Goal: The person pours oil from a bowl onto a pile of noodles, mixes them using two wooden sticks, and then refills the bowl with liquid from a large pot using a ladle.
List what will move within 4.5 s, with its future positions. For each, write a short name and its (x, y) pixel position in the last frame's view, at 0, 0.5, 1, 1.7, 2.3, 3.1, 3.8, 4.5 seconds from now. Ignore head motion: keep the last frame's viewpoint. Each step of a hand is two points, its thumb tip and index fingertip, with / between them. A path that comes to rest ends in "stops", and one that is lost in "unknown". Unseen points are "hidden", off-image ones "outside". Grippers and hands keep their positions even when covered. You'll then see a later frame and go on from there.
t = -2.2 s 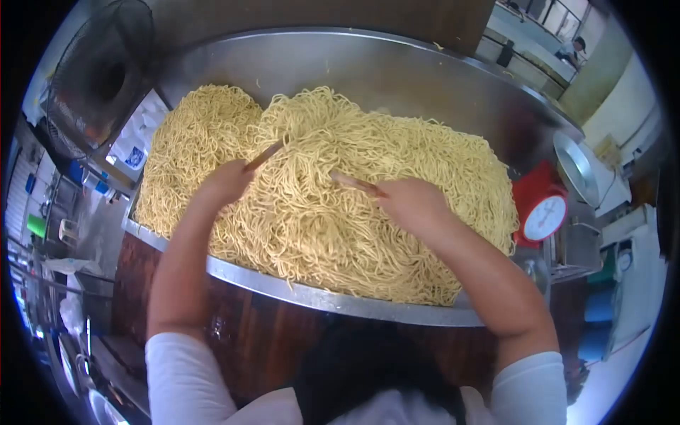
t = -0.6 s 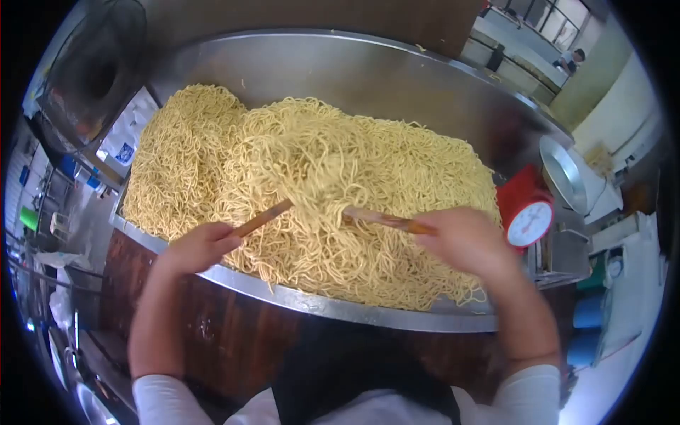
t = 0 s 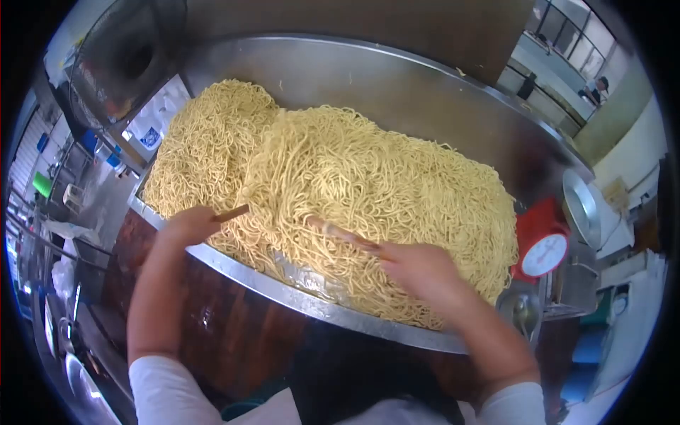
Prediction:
plain brown wooden stick: (232, 214) (311, 205) (247, 204) (205, 194) (450, 255) (439, 234) (398, 175) (407, 312)
wooden stick with dark bands: (351, 238) (475, 217) (346, 169) (422, 272) (552, 270) (521, 210) (488, 219) (489, 312)
pile of yellow noodles: (329, 207) (330, 205) (310, 211) (382, 215) (418, 221) (393, 213) (391, 218) (424, 227)
left hand: (220, 224)/(212, 227) (298, 217)/(303, 210) (228, 218)/(222, 219) (131, 240)/(136, 235) (448, 262)/(438, 260) (453, 234)/(450, 234) (402, 183)/(383, 180) (411, 317)/(399, 329)
right hand: (387, 263)/(388, 256) (569, 287)/(569, 264) (373, 195)/(381, 197) (472, 306)/(468, 298) (584, 289)/(580, 286) (531, 223)/(529, 221) (495, 235)/(498, 234) (499, 338)/(495, 336)

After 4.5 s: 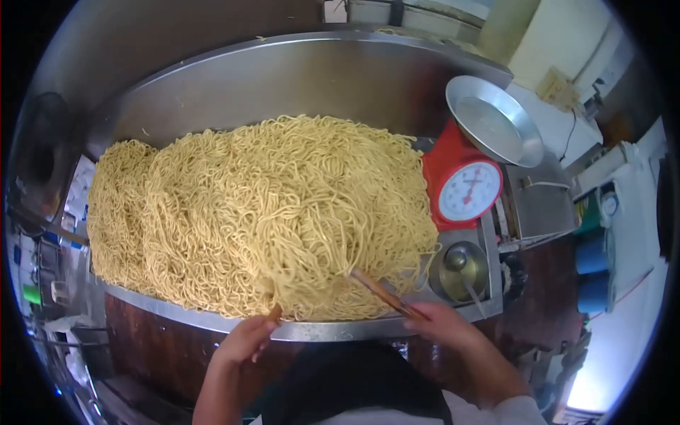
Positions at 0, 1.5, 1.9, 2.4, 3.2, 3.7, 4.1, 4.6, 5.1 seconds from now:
plain brown wooden stick: (274, 313) (259, 238) (225, 266) (186, 242) (165, 210) (131, 308) (185, 299) (181, 326) (181, 326)
wooden stick with dark bands: (382, 293) (454, 234) (410, 206) (265, 195) (217, 195) (254, 247) (234, 292) (241, 296) (241, 296)
pile of yellow noodles: (271, 218) (260, 218) (243, 219) (212, 225) (192, 222) (263, 206) stops
left hand: (277, 318)/(273, 332) (246, 246)/(240, 250) (190, 289)/(189, 281) (187, 244)/(189, 244) (158, 221)/(166, 225) (110, 331)/(116, 338) (176, 302)/(169, 294) (241, 318)/(231, 290) (281, 350)/(266, 325)
right hand: (404, 324)/(404, 319) (497, 264)/(499, 255) (459, 244)/(462, 227) (381, 237)/(375, 202) (217, 206)/(219, 196) (315, 264)/(327, 241) (258, 329)/(271, 327) (469, 296)/(453, 313) (464, 284)/(459, 294)

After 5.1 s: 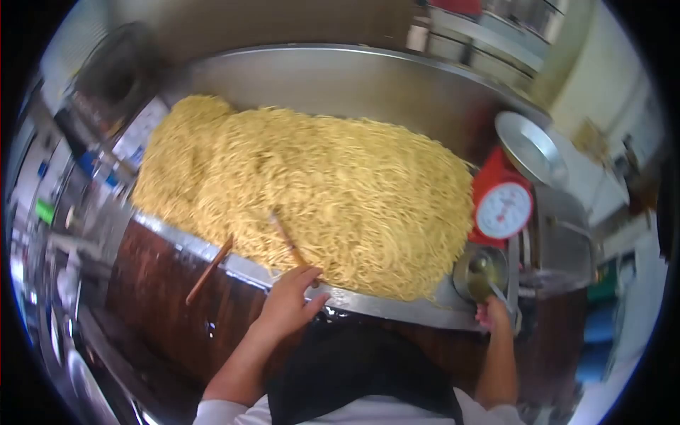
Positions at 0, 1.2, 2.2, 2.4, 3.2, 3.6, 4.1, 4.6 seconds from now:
small steel bowl: (481, 274) (256, 230) (183, 242) (198, 235) (191, 212) (214, 223) (244, 220) (206, 227)
metal ladle: (492, 285) (193, 198) (293, 112) (258, 107) (270, 166) (272, 144) (224, 202) (354, 147)
left hand: (323, 294)/(318, 268) (176, 210)/(188, 199) (143, 219)/(152, 211) (150, 207)/(162, 200) (155, 197)/(166, 188) (165, 196)/(182, 188) (194, 189)/(208, 177) (174, 203)/(189, 194)
right hand: (486, 294)/(480, 302) (207, 200)/(213, 194) (301, 115)/(306, 115) (269, 107)/(266, 105) (284, 166)/(288, 168) (287, 152)/(287, 147) (245, 211)/(252, 214) (369, 153)/(372, 155)

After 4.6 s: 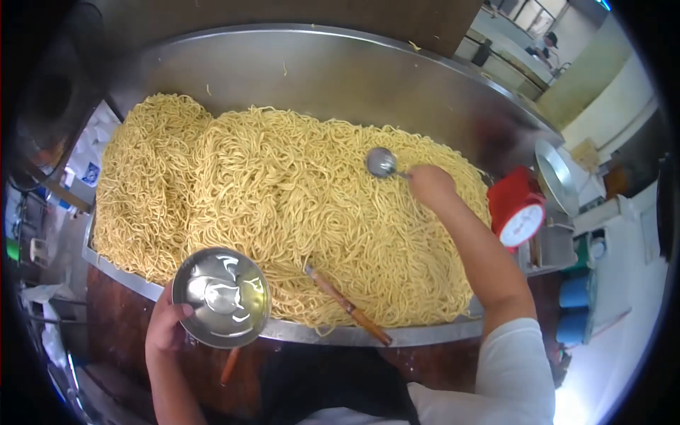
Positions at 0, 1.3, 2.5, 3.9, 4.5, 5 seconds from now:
small steel bowl: (221, 296) (370, 268) (418, 424) (581, 306) (587, 261) (580, 239)
metal ladle: (397, 172) (491, 257) (430, 415) (589, 316) (589, 263) (581, 239)
left hand: (189, 308)/(195, 271) (352, 275)/(342, 244) outside/(394, 419) (582, 304)/(577, 296) (587, 265)/(582, 257) (582, 242)/(576, 236)
right hand: (416, 181)/(415, 181) (506, 262)/(505, 263) (452, 412)/(444, 408) (593, 320)/(590, 318) (598, 250)/(596, 249) (565, 215)/(563, 216)

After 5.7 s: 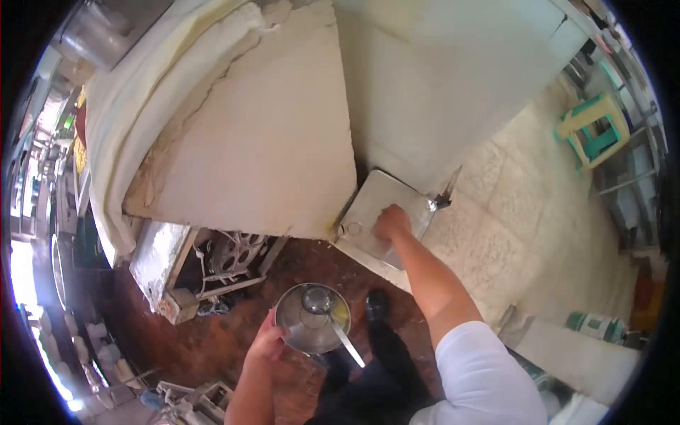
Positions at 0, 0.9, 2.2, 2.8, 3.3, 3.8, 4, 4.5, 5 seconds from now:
small steel bowl: (312, 318) (324, 301) (329, 275) (328, 272) (330, 271) (331, 269) stops
metal ladle: (333, 321) (339, 305) (338, 277) (340, 271) stops
left hand: (286, 332)/(290, 301) (304, 312)/(300, 287) (323, 277)/(310, 271) (327, 271)/(311, 267) (330, 268)/(310, 265) (329, 267)/(310, 265) (328, 266)/(309, 265) (334, 264)/(310, 265) (335, 264)/(314, 265)
right hand: (380, 214)/(386, 212) (387, 244)/(393, 235) (357, 292)/(354, 292) (357, 286)/(352, 285) (357, 286)/(352, 284) (358, 285)/(354, 283) (358, 285)/(353, 283) (361, 283)/(356, 281) (364, 282)/(358, 279)

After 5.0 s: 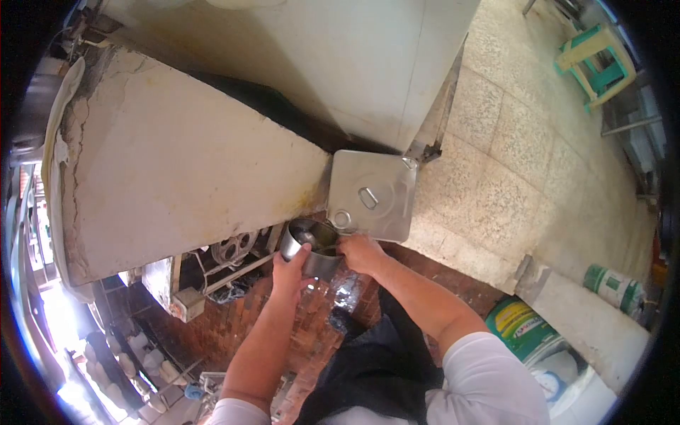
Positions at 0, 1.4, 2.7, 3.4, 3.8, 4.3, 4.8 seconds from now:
small steel bowl: (312, 246) (317, 237) (284, 284) (216, 374) (175, 375) (153, 363) (94, 322)
metal ladle: (325, 245) hidden (338, 293) (198, 394) (176, 374) (152, 356) (93, 317)
left hand: (307, 244)/(294, 245) (318, 250)/(310, 241) (267, 305)/(259, 283) (219, 386)/(216, 378) (181, 388)/(180, 381) (156, 371)/(157, 368) (98, 331)/(99, 329)
right hand: (348, 254)/(343, 252) (354, 245)/(346, 239) (355, 306)/(351, 288) (199, 395)/(200, 391) (158, 381)/(157, 374) (124, 344)/(125, 341) (111, 304)/(112, 298)

